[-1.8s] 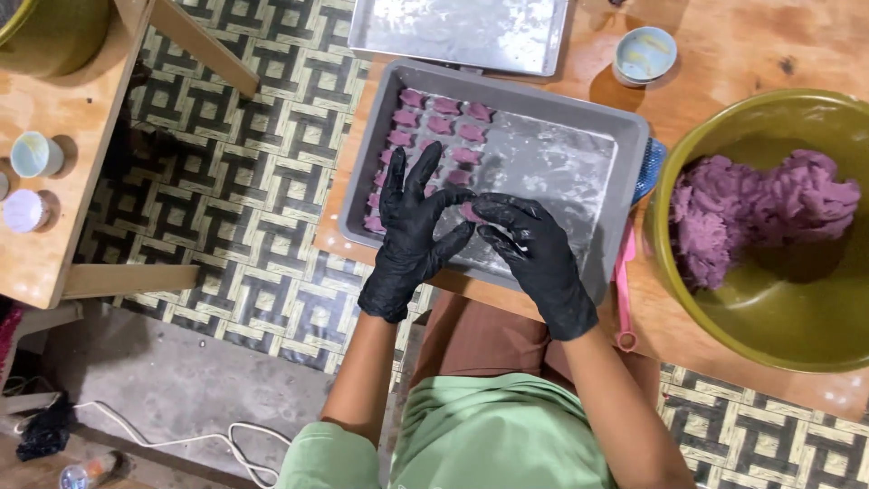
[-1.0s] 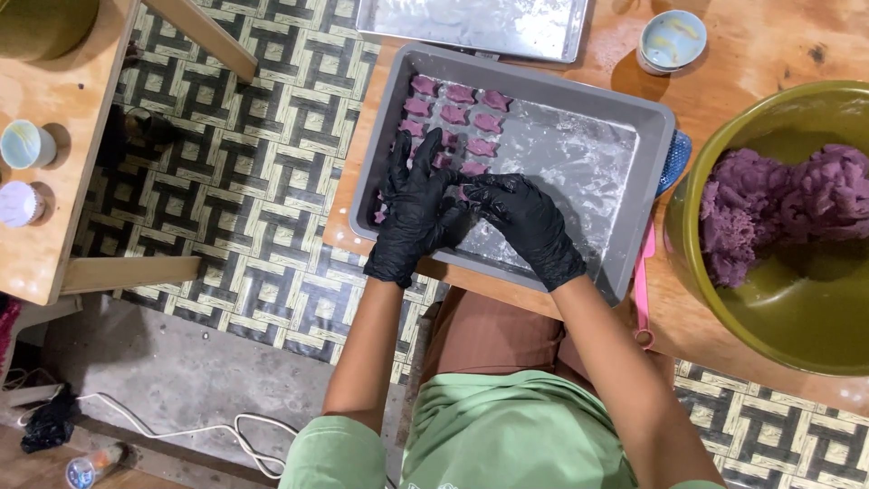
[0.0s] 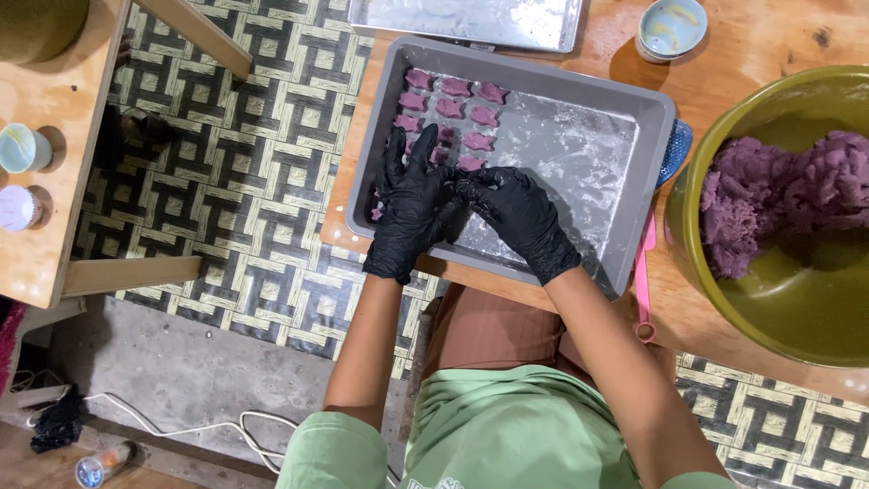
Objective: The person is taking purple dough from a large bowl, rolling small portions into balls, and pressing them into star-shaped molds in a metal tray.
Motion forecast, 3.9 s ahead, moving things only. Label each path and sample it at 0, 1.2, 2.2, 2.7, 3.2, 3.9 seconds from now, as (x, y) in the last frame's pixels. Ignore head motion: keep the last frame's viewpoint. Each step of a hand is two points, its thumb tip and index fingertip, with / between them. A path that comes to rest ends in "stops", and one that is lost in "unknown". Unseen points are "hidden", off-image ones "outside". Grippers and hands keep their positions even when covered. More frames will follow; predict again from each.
small metal cookie cutter: hidden hidden (462, 191) (435, 173) (548, 216) (595, 222)
left hand: (463, 189)/(460, 158) (461, 185)/(457, 154) (455, 184)/(449, 152) (454, 182)/(443, 150) (555, 229)/(557, 199) (598, 231)/(608, 204)
right hand: (468, 198)/(464, 188) (470, 205)/(463, 189) (476, 200)/(475, 178) (620, 169)/(623, 122) (735, 241)/(758, 186) (705, 231)/(722, 206)

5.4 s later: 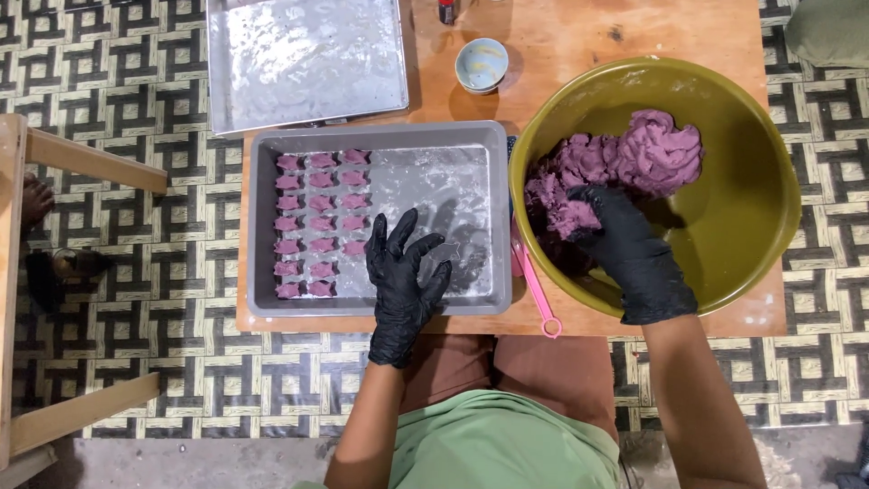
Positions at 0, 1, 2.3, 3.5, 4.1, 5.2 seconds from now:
palm-sized portion of purple dough: (576, 217) (587, 207) (592, 206) (675, 167) (701, 179) (669, 164)
right hand: (567, 233)/(574, 185) (565, 218)/(583, 188) (576, 212)/(582, 188) (696, 177)/(691, 143) (743, 167)/(681, 145) (675, 187)/(662, 144)

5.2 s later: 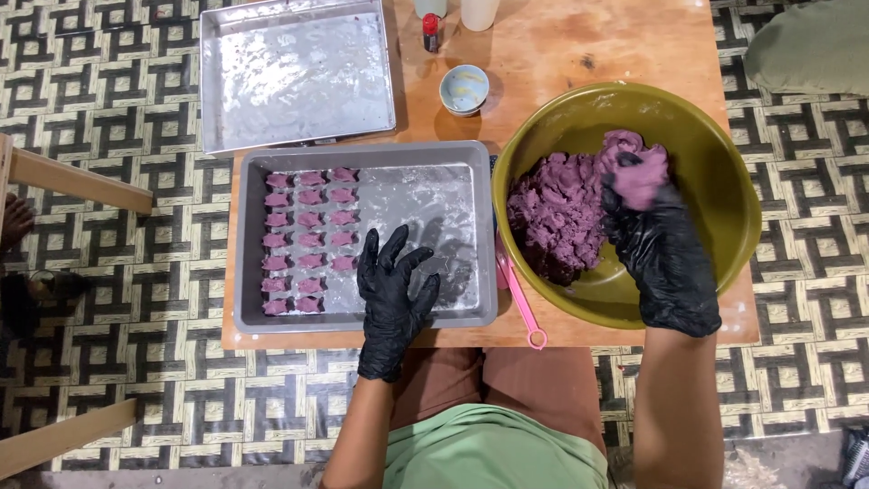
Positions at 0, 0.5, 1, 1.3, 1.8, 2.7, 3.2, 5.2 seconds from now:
palm-sized portion of purple dough: (639, 178) (674, 223) (629, 196) (671, 222) (633, 182) (674, 184) (637, 191) (642, 191)
right hand: (646, 199)/(633, 160) (719, 185)/(685, 166) (665, 180)/(630, 165) (705, 177)/(682, 194) (666, 180)/(642, 156) (710, 176)/(673, 152) (690, 184)/(650, 155) (665, 184)/(657, 163)

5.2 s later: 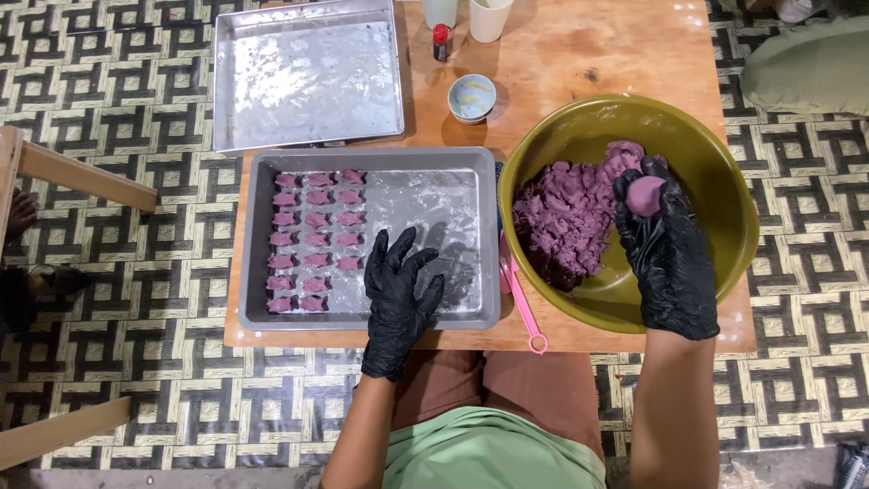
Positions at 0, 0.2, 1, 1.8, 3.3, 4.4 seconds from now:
palm-sized portion of purple dough: (645, 196) (651, 191) (629, 205) (648, 195) (646, 194) (634, 214)
right hand: (668, 189)/(660, 169) (635, 198)/(649, 163) (627, 182)/(639, 177) (663, 196)/(660, 177) (646, 199)/(660, 162) (613, 219)/(608, 214)

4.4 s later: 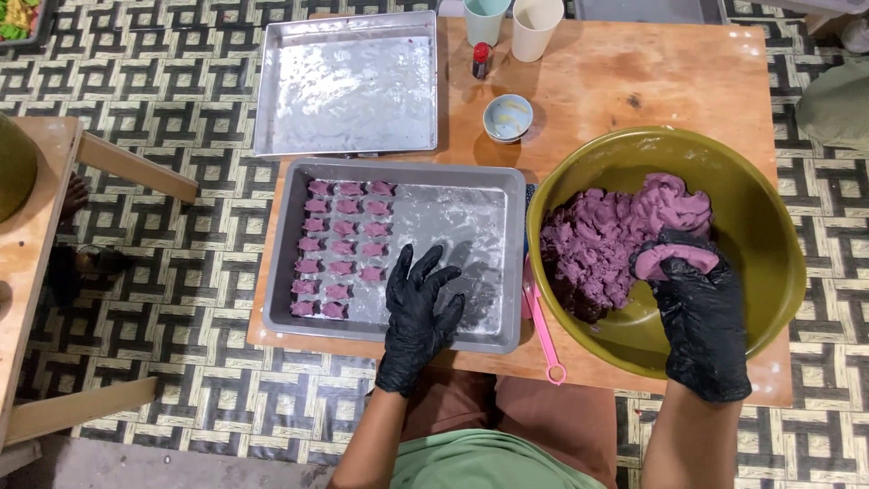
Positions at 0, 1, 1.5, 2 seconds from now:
small metal cookie cutter: (456, 283) (459, 284) (457, 286) (497, 270)
palm-sized portion of purple dough: (673, 259) (668, 247) (661, 242) (639, 265)
left hand: (459, 295)/(456, 270) (460, 294)/(458, 272) (461, 298)/(462, 275) (507, 282)/(500, 254)
right hand: (650, 262)/(646, 256) (717, 247)/(693, 225) (724, 230)/(685, 215) (683, 269)/(652, 246)

